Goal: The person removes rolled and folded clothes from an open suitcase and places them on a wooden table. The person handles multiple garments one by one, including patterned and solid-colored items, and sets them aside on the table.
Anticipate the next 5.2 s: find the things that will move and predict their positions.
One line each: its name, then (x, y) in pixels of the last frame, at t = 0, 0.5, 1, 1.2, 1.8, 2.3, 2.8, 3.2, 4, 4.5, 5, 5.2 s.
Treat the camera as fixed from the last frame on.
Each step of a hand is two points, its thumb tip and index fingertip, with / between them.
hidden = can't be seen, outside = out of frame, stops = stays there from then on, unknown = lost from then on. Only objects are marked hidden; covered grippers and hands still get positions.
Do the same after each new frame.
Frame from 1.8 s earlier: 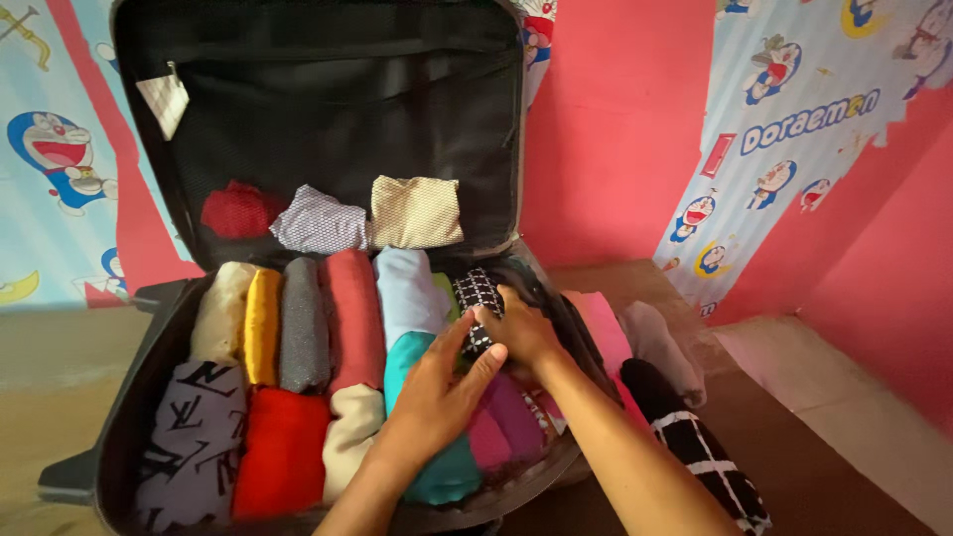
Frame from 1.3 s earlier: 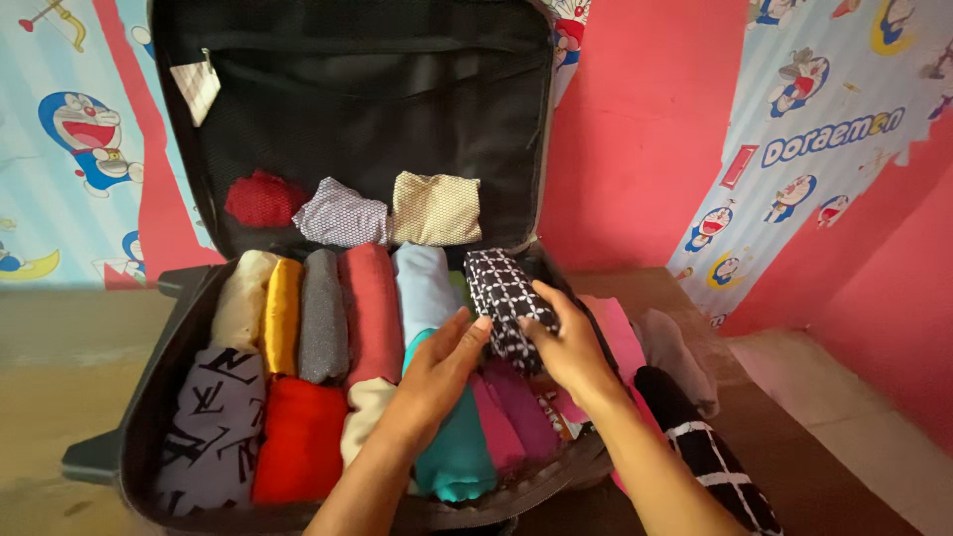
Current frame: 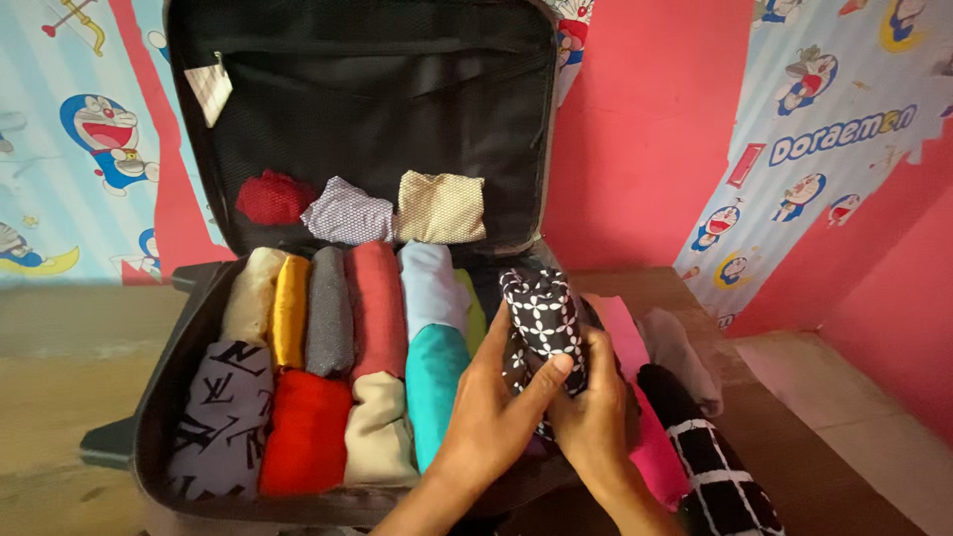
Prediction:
black and white floral rolled garment: (541, 331) (503, 360) (508, 362) (553, 351) (761, 439) (742, 452) (762, 463) stops
teal rolled garment: (436, 390) (436, 390) (436, 390) (436, 390) (436, 390) (436, 390) (436, 390) (436, 390) (435, 408) (591, 438) (634, 505) (679, 470)
left hand: (561, 364)/(515, 299) (536, 352)/(508, 313) (534, 347)/(515, 325) (551, 357)/(524, 305) outside/(710, 488) outside/(723, 482) outside/(730, 459) (450, 354)/(417, 310) (445, 346)/(407, 297) (591, 453)/(573, 344) (666, 509)/(592, 386) (686, 486)/(600, 361)
right hand: (542, 364)/(571, 333) (516, 380)/(526, 349) (512, 375)/(531, 335) (552, 358)/(562, 334) (760, 415)/(774, 418) (750, 424)/(749, 431) (733, 397)/(730, 375) (479, 371)/(494, 336) (440, 391)/(469, 290) (593, 495)/(608, 373) outside/(631, 458) (671, 488)/(668, 430)

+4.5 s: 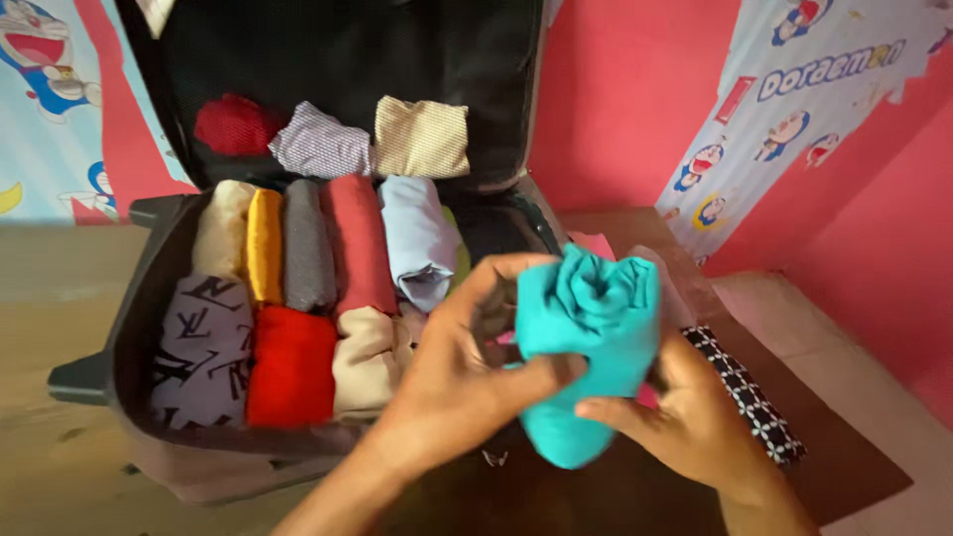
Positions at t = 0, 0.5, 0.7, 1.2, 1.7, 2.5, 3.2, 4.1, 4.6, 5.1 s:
teal rolled garment: (585, 350) (606, 423) (647, 392) (716, 275) (680, 293) (699, 297) stops
light blue rolled garment: (418, 238) (418, 238) (418, 238) (418, 238) (418, 238) (418, 238) (419, 244) (594, 532) (682, 330) (610, 269)
left hand: (584, 367)/(567, 264) (648, 424)/(579, 316) (668, 402)/(589, 291) (682, 397)/(668, 320) (664, 408)/(650, 330) (437, 257)/(401, 222) (398, 219)/(375, 214) outside/(560, 499) (613, 467)/(572, 360) (591, 406)/(604, 349)
right hand: (581, 412)/(598, 299) (609, 455)/(614, 384) (652, 408)/(650, 357) (715, 270)/(743, 234) (683, 278)/(688, 268) (509, 211)/(504, 205) (423, 253)/(430, 212) outside/(609, 500) (705, 343)/(701, 311) (628, 258)/(649, 255)

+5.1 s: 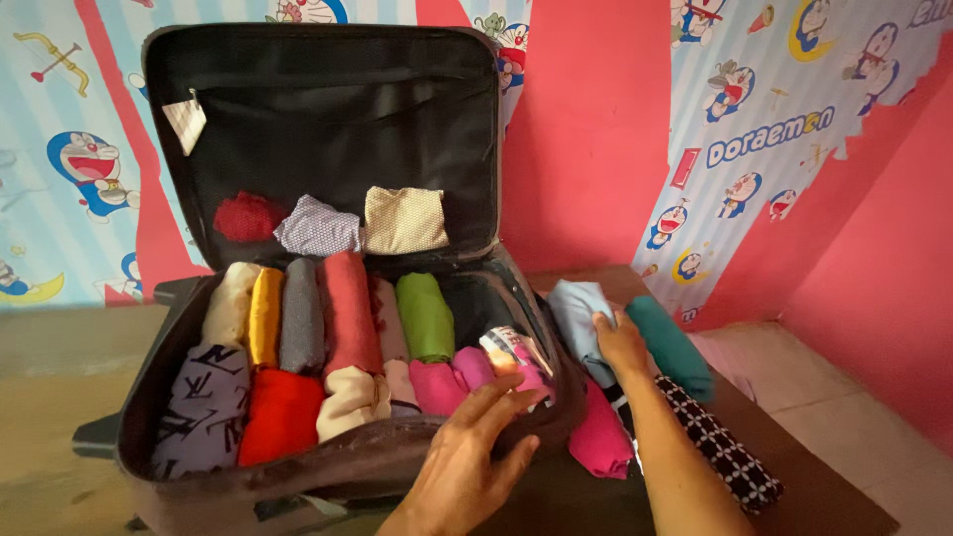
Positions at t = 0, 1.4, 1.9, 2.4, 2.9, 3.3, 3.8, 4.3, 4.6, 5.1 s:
lime green rolled garment: (424, 316) (412, 303) (458, 413) (507, 520) (492, 512) (445, 504) stops
pink and white printed rolled garment: (515, 362) (515, 362) (515, 362) (515, 362) (515, 362) (515, 362) (488, 350) (475, 343) (414, 384) outside
left hand: (531, 445)/(538, 392) (403, 405)/(394, 381) (403, 394)/(405, 344) outside/(480, 492) (474, 530)/(475, 482) (437, 473)/(428, 428) (430, 485)/(420, 438) (415, 481)/(411, 441) (384, 470)/(394, 405) outside
right hand: (596, 312)/(618, 308) (408, 303)/(425, 292) (498, 454)/(497, 374) outside/(518, 482) (548, 517)/(522, 463) (523, 393)/(517, 358) (484, 366)/(503, 330) (472, 337)/(478, 290) (439, 429)/(425, 369) outside

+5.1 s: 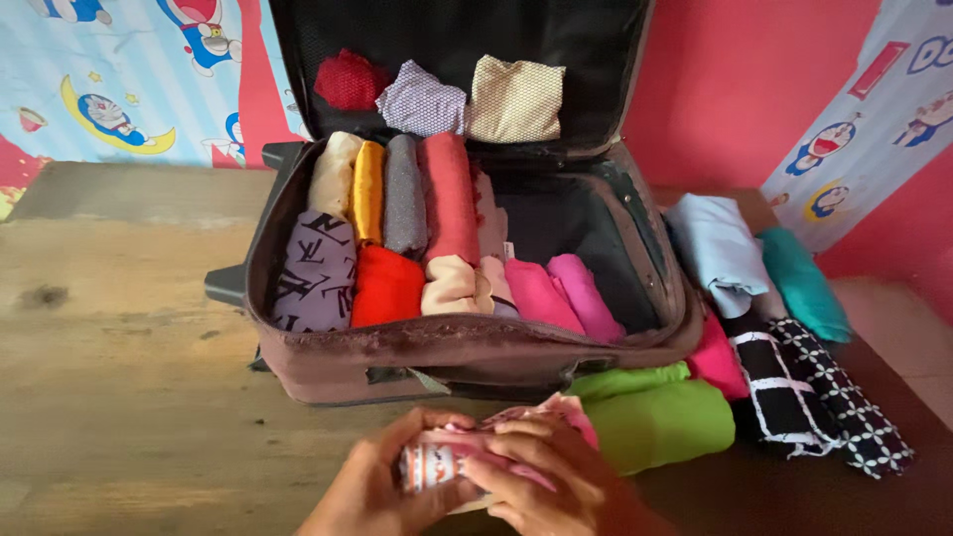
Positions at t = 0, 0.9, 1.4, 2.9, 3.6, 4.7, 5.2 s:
pink and white printed rolled garment: (491, 451) (514, 442) (476, 431) stops
magenta rolled garment: (585, 298) (585, 298) (575, 294) (485, 519) (470, 498) outside outside
bright pink rolled garment: (541, 296) (541, 296) (541, 296) (541, 296) (541, 296) (534, 302) (577, 255)
left hand: (472, 490)/(472, 420) (473, 466)/(477, 426) (488, 478)/(489, 450) (441, 462)/(469, 428) (451, 504)/(461, 428) (488, 483)/(501, 446) (487, 449)/(476, 382)
right hand: (492, 513)/(479, 466) (571, 403)/(557, 375) (573, 301)/(590, 279) outside/(478, 496) (490, 509)/(480, 430) (525, 296)/(536, 254) (604, 266)/(609, 203)

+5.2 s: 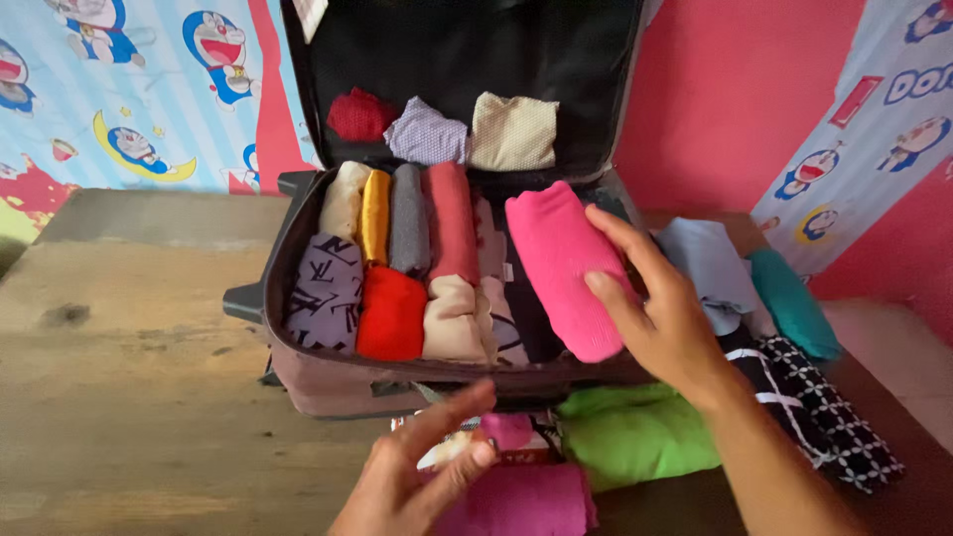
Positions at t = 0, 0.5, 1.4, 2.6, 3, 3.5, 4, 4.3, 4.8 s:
bright pink rolled garment: (569, 270) (495, 456) (482, 455) (502, 456) stops
cream rolled garment: (453, 319) (453, 319) (453, 319) (468, 291) (449, 378) (392, 417) (302, 456) (309, 450) (297, 449)
left hand: (487, 453)/(478, 391) (465, 470)/(451, 397) (477, 479)/(453, 437) (423, 378)/(409, 318) (447, 381)/(450, 331) (382, 438)/(339, 369) (281, 449)/(247, 425) (290, 434)/(253, 409) (325, 418)/(296, 391)
right hand: (596, 281)/(600, 222) (530, 462)/(487, 404) (493, 454)/(489, 421) (501, 306)/(490, 240) (501, 407)/(483, 335) (454, 466)/(435, 384) (344, 462)/(303, 425) (346, 474)/(333, 456) (411, 305)/(405, 273)

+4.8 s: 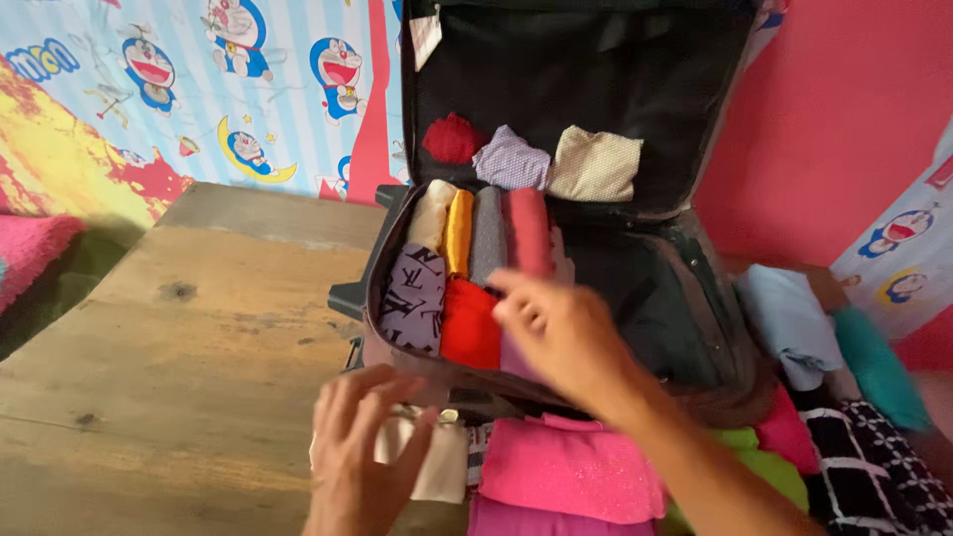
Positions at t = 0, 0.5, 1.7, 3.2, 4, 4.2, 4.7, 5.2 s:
brick red rolled garment: (529, 234) (529, 248) (627, 413) outside outside stops
pale pink and lavender rolled garment: (568, 341) (568, 341) (568, 341) (568, 341) (568, 341) (568, 341) (571, 330) (548, 304)
left hand: (430, 409)/(412, 380) (539, 394)/(530, 353) (602, 416)/(595, 359) outside/(750, 519) (654, 438)/(678, 378) (586, 363)/(570, 328) (566, 365)/(551, 365) (574, 326)/(574, 296)
right hand: (509, 317)/(504, 288) (535, 278)/(554, 256) (731, 502)/(697, 381) outside/(789, 465) (748, 429)/(737, 377) (614, 308)/(609, 292) (573, 330)/(589, 291) (574, 344)/(567, 255)

